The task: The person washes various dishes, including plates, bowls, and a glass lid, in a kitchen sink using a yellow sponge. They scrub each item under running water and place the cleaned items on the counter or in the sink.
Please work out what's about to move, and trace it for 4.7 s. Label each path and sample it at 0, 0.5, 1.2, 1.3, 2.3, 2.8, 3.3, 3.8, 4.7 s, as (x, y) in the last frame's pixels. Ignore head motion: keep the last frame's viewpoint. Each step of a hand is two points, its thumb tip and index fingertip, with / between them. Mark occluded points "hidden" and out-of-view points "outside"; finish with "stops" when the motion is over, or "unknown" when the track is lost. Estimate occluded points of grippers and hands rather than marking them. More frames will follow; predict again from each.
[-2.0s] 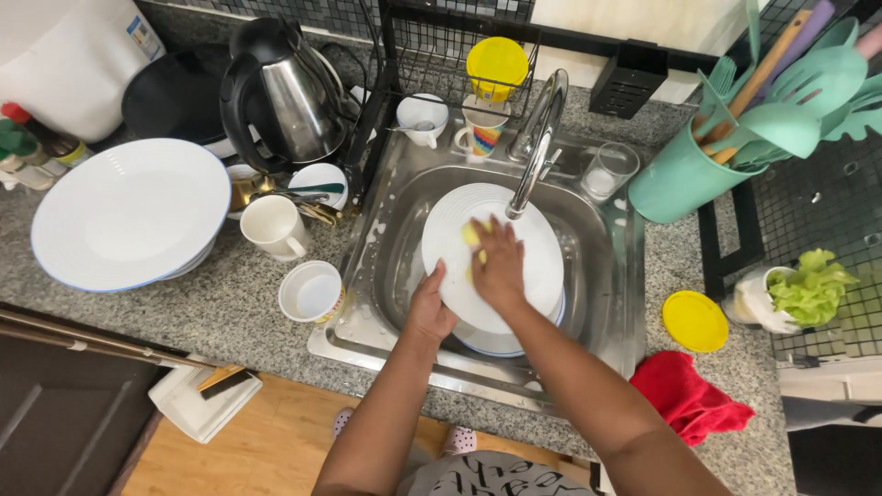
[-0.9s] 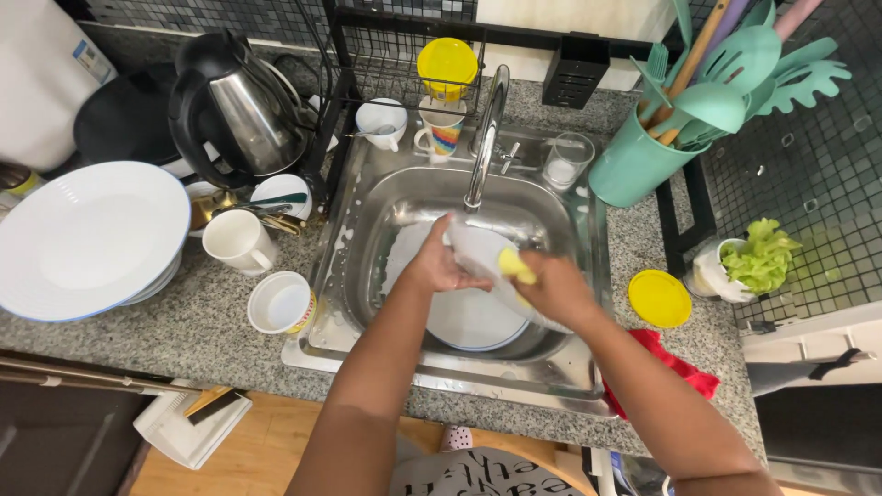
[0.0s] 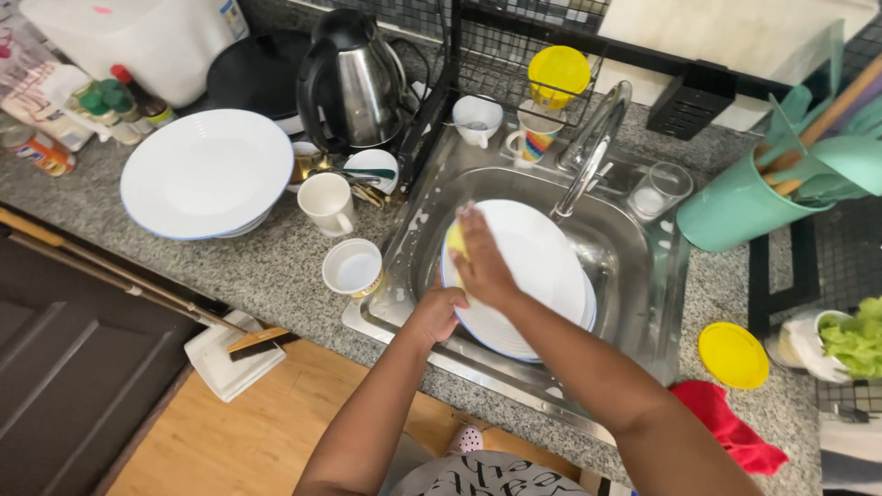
yellow sponge: (456, 240) (411, 231) (291, 157) (281, 151) (274, 154) (248, 134) (470, 230) (579, 292) (582, 287)
white plate with blue rim: (515, 278) (462, 259) (200, 175) (194, 164) (203, 164) stops
white plate with blue rim: (584, 306) (584, 306) (584, 306) (584, 306) (584, 306) (584, 306) (584, 306) (528, 270) (538, 268)
left hand: (464, 302)/(456, 254) (412, 283)/(398, 232) (107, 185)/(111, 176) (96, 171)/(84, 174) (130, 171)/(113, 167) (133, 164)/(89, 138) (391, 196)/(387, 179) (482, 279)/(461, 256) (485, 268)/(479, 261)
right hand: (458, 249)/(467, 211) (407, 224)/(404, 183) (269, 140)/(266, 129) (261, 136)/(263, 124) (272, 139)/(282, 117) (237, 104)/(258, 89) (475, 200)/(461, 207) (579, 290)/(580, 286) (585, 284)/(605, 280)

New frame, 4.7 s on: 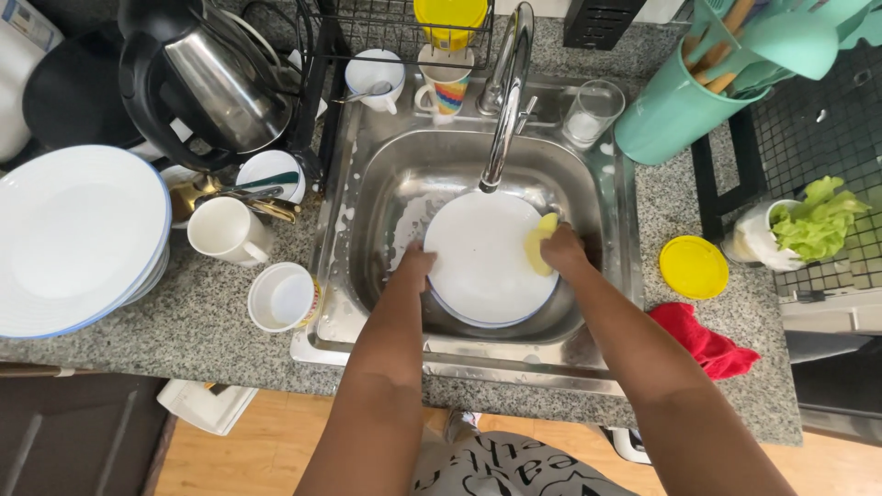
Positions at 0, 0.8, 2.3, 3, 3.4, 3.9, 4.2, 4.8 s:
yellow sponge: (542, 244) (453, 196) (445, 250) (396, 285) (457, 283) (496, 230) (415, 292) (413, 222)
white plate with blue rim: (491, 258) (466, 224) (456, 241) (448, 241) (441, 238) (460, 258) (472, 270) (467, 276)
left hand: (437, 253)/(430, 245) (404, 212)/(403, 204) (388, 256)/(393, 244) (371, 259)/(381, 251) (395, 263)/(398, 249) (409, 288)/(397, 250) (418, 298)/(409, 250) (410, 308)/(405, 256)
right hand: (544, 241)/(562, 230) (453, 213)/(460, 179) (433, 271)/(454, 234) (412, 316)/(400, 278) (487, 289)/(463, 281) (501, 250)/(489, 222) (422, 296)/(401, 260) (428, 231)/(413, 199)

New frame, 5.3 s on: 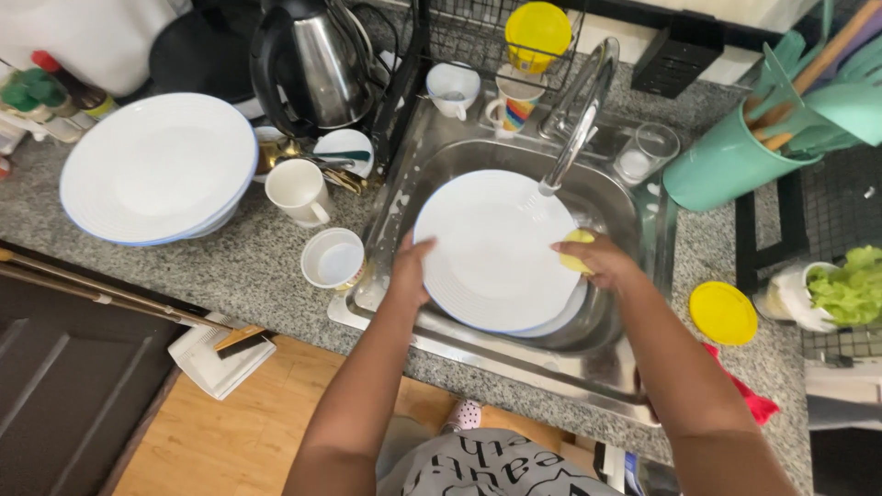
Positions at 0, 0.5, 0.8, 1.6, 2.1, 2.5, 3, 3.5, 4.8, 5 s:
yellow sponge: (576, 251) (554, 245) (536, 289) (458, 206) (466, 186) (547, 224) (579, 192) (600, 206) (533, 267) (522, 247)
white plate with blue rim: (498, 251) (502, 253) (502, 257) (488, 251) (492, 258) (494, 239) (508, 237) (529, 248) (452, 235) (421, 228)
left hand: (433, 242)/(429, 221) (427, 209)/(456, 224) (442, 226)/(457, 230) (429, 244)/(441, 244) (424, 245)/(445, 241) (429, 230)/(452, 225) (437, 227)/(462, 223) (486, 223)/(460, 239) (408, 253)/(399, 211) (370, 250)/(356, 197)
right hand: (554, 247)/(560, 241) (542, 251)/(543, 227) (549, 298)/(549, 292) (468, 213)/(464, 193) (469, 190)/(475, 183) (549, 235)/(556, 217) (568, 191)/(599, 173) (575, 207)/(583, 193) (523, 277)/(515, 252) (519, 229)/(515, 221)

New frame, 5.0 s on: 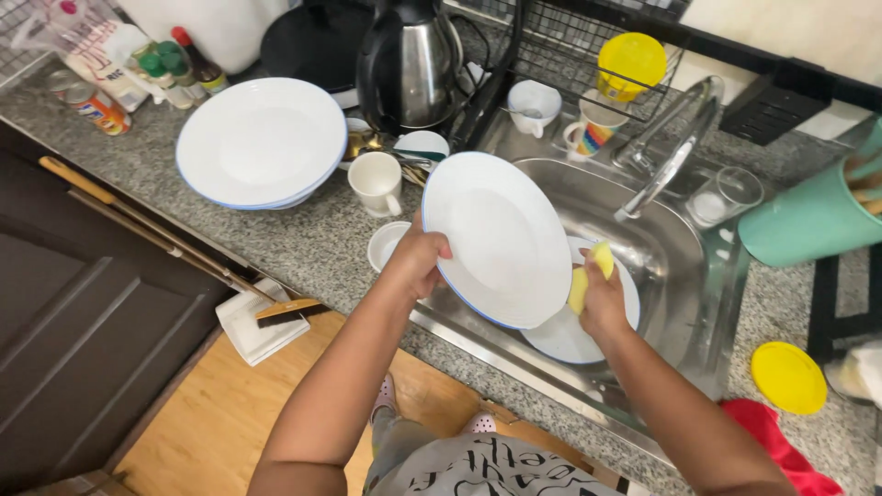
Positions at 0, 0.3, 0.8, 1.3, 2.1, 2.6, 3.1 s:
yellow sponge: (588, 276) (532, 205) (370, 120) (344, 106) (313, 99) (342, 126) (568, 257)
white plate with blue rim: (496, 240) (423, 203) (278, 147) (262, 132) (254, 131) (260, 136) (260, 136)
left hand: (446, 252)/(439, 199) (347, 217)/(353, 177) (209, 168)/(194, 166) (202, 154)/(187, 157) (199, 153)/(170, 149) (287, 155)/(275, 143) (519, 239)/(516, 232)
right hand: (589, 257)/(586, 249) (509, 212)/(510, 193) (348, 130)/(358, 115) (329, 121)/(342, 109) (333, 119)/(337, 97) (350, 133)/(342, 107) (564, 270)/(556, 237)

